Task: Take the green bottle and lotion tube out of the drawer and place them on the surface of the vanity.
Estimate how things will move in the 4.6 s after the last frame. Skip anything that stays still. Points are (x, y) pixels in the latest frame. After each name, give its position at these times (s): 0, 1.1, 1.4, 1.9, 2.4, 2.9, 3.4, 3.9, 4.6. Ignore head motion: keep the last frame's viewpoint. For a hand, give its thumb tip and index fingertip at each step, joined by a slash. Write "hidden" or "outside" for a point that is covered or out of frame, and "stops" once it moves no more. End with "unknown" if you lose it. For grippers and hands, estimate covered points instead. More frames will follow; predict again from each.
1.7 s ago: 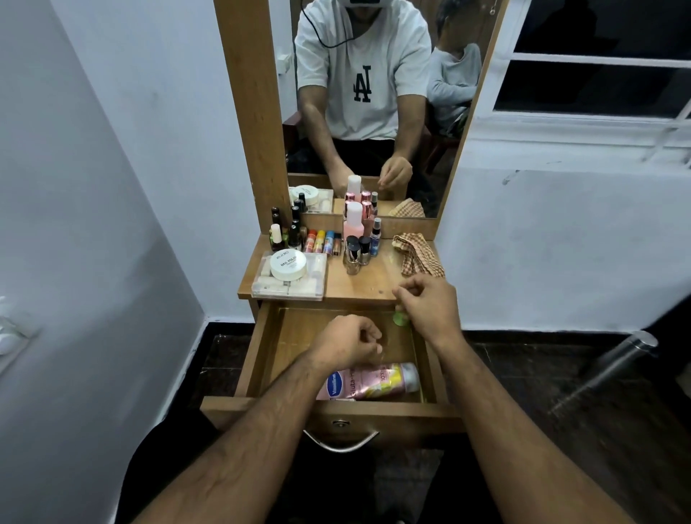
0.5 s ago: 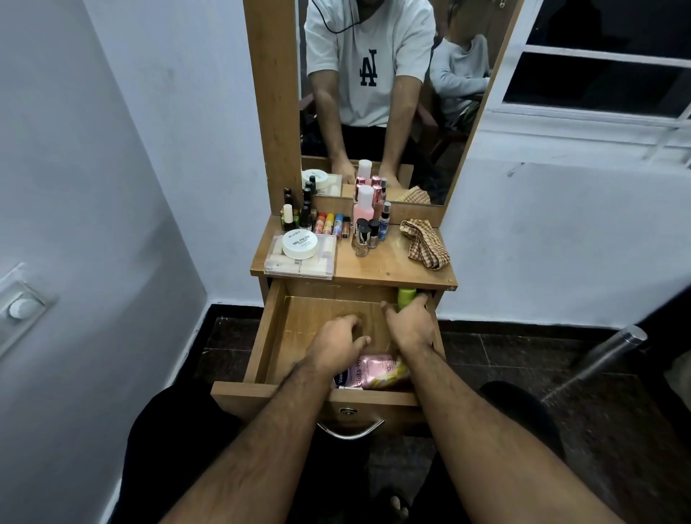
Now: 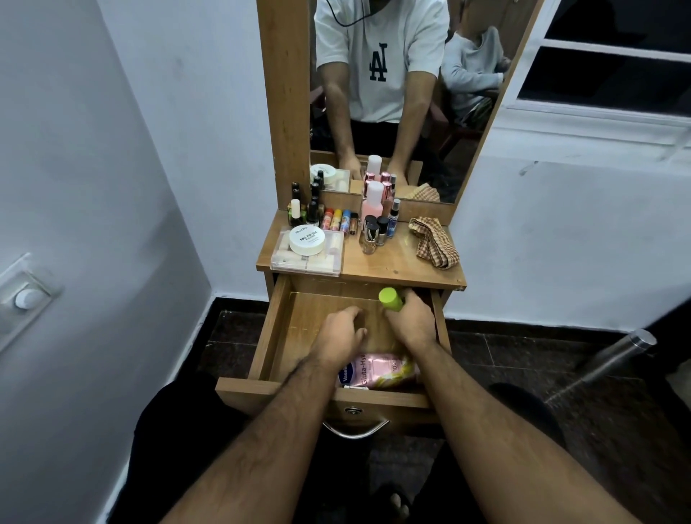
lime green bottle: (392, 301) (407, 248) (402, 230) stops
pink lotion tube: (374, 371) (374, 371) (374, 371) (374, 371) (374, 371) (376, 367) (372, 352) (389, 284) (391, 264)
left hand: (362, 326)/(360, 306) (397, 257)/(397, 245) (401, 253)/(405, 243) (405, 256)/(410, 239) (389, 298)/(399, 289) (344, 344)/(327, 352) (345, 343)/(341, 342) (358, 276)/(356, 284) (369, 268)/(373, 274)
right hand: (384, 306)/(395, 297) (401, 257)/(410, 243) (399, 242)/(408, 230) (401, 239)/(406, 232) (409, 273)/(411, 273) (382, 378)/(383, 344) (386, 373)/(382, 341) (413, 306)/(411, 272) (410, 278)/(407, 249)

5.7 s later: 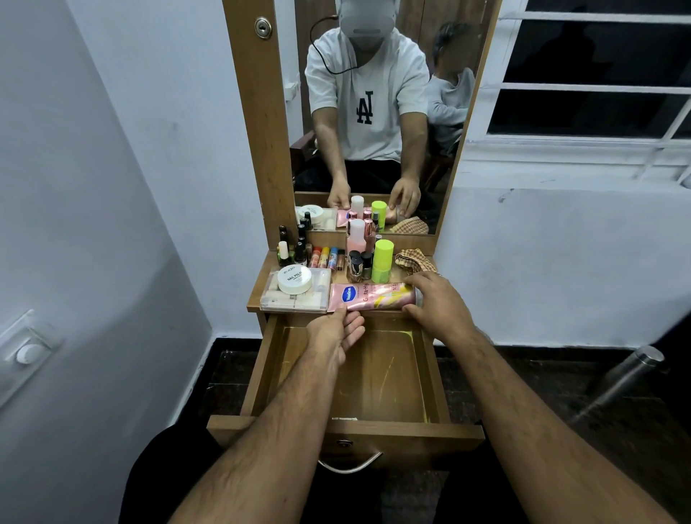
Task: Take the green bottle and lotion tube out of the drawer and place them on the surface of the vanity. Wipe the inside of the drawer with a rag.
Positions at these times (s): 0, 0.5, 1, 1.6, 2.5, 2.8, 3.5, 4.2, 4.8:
brown checkered rag: (416, 261) (416, 261) (416, 261) (416, 261) (415, 263) (432, 270) (393, 363) (337, 362) (284, 347)
left hand: (347, 305)/(351, 311) (345, 303)/(349, 310) (348, 305)/(351, 311) (373, 335)/(376, 339) (408, 334)/(409, 333) (406, 341)/(406, 339) (357, 396)/(358, 400) (258, 368)/(256, 347) (260, 370)/(260, 354)
right hand: (403, 305)/(406, 276) (402, 303)/(403, 273) (402, 309)/(403, 272) (430, 293)/(428, 284) (413, 276)/(428, 266) (439, 271)/(444, 274) (403, 368)/(402, 374) (353, 364)/(351, 361) (275, 351)/(283, 336)

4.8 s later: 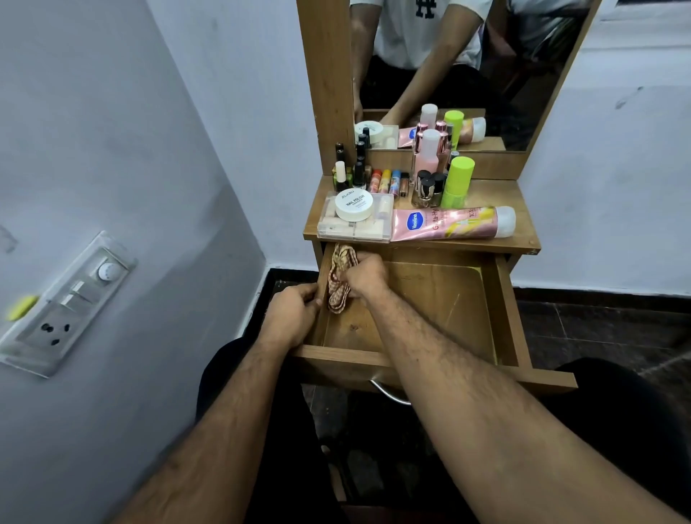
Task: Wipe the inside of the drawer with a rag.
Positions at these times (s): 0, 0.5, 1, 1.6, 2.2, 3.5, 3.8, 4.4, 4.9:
brown checkered rag: (341, 278) (335, 317) (340, 313) (340, 334) (345, 335) (429, 340) (375, 339) (440, 346) (459, 345)
left hand: (319, 299)/(318, 283) (319, 300)/(318, 283) (319, 299)/(316, 281) (318, 299)/(319, 283) (317, 298)/(320, 284) (323, 296)/(321, 286) (323, 297)/(322, 293) (322, 291)/(322, 292) (364, 306)/(361, 291)
right hand: (332, 281)/(340, 267) (335, 320)/(333, 313) (340, 310)/(332, 305) (356, 334)/(335, 337) (345, 334)/(352, 337) (426, 339)/(412, 338) (394, 346)/(376, 351) (457, 344)/(452, 351) (468, 346)/(459, 355)

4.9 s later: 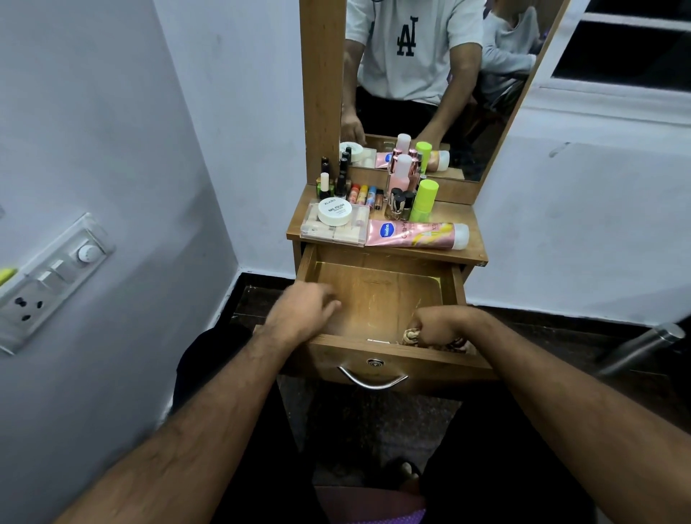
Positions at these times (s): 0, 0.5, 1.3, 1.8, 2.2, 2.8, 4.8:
brown checkered rag: (419, 338) (422, 318) (468, 293) (448, 287) (428, 326) (440, 286) (398, 279)
left hand: (339, 299)/(337, 288) (366, 309)/(354, 308) (360, 313)/(350, 314) (360, 316)/(350, 320) (359, 319)/(350, 320) (361, 323)/(350, 325) (320, 304)/(300, 271)
right hand: (426, 339)/(418, 349) (430, 318)/(429, 311) (443, 328)/(442, 318) (437, 302)/(442, 290) (431, 322)/(429, 306) (431, 295)/(433, 291) (421, 263)/(420, 264)

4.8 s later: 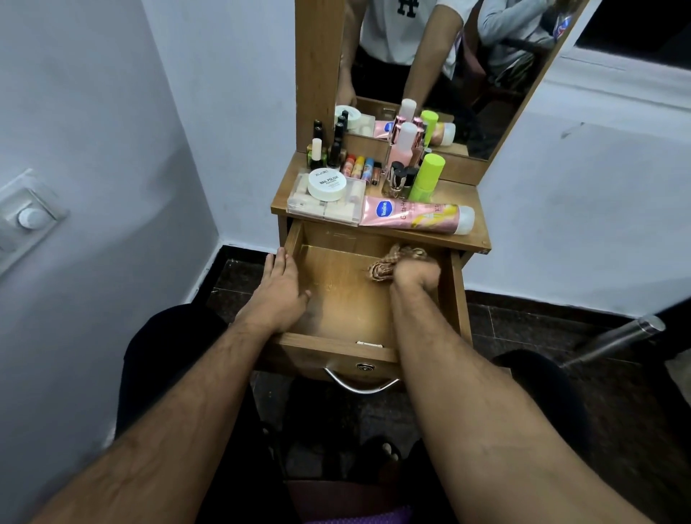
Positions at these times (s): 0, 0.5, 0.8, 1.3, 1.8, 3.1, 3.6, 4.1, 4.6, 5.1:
brown checkered rag: (393, 263) (346, 257) (365, 259) (320, 254) (304, 252) (329, 279) (344, 267) (310, 315) (344, 274) (313, 299)
left hand: (306, 288)/(286, 250) (298, 287)/(289, 246) (298, 283)/(287, 245) (291, 283)/(290, 245) (289, 283)/(293, 246) (315, 312)/(298, 280) (302, 305)/(291, 269) (295, 305)/(293, 267) stops
right hand: (419, 247)/(417, 247) (351, 243)/(360, 242) (369, 253)/(373, 252) (327, 243)/(328, 235) (316, 241)/(305, 232) (337, 280)/(317, 269) (354, 277)/(346, 271) (328, 319)/(300, 316) (367, 283)/(338, 268) (329, 304)/(309, 296)

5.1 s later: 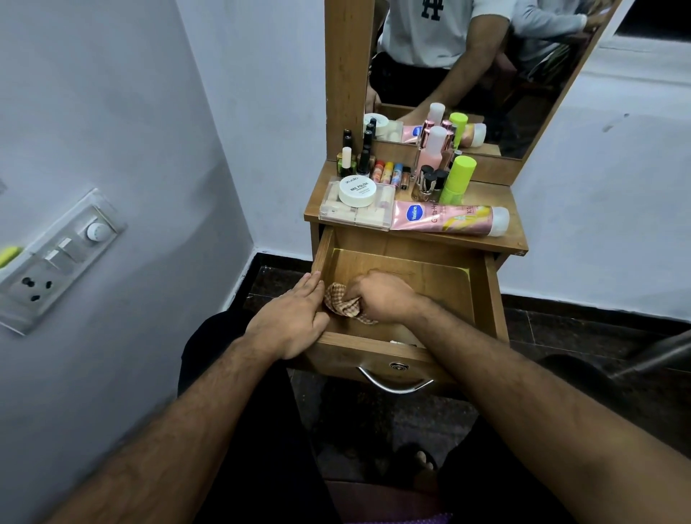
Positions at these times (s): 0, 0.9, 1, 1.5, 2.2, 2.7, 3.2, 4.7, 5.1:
brown checkered rag: (345, 303) (390, 295) (378, 318) (417, 291) (412, 331) (425, 276) (419, 330) (386, 330) (418, 333)
left hand: (325, 307)/(325, 271) (328, 305)/(323, 274) (334, 306)/(323, 275) (368, 304)/(337, 273) (366, 306)/(338, 274) (374, 308)/(342, 276) (366, 305)/(341, 276) (347, 294)/(339, 270) (346, 295)/(340, 271)
right hand: (361, 308)/(341, 300) (404, 302)/(391, 293) (400, 317)/(380, 314) (433, 291)/(422, 282) (438, 331)/(423, 335) (444, 286)/(444, 281) (442, 335)/(432, 328) (413, 329)/(392, 340) (447, 334)/(429, 346)

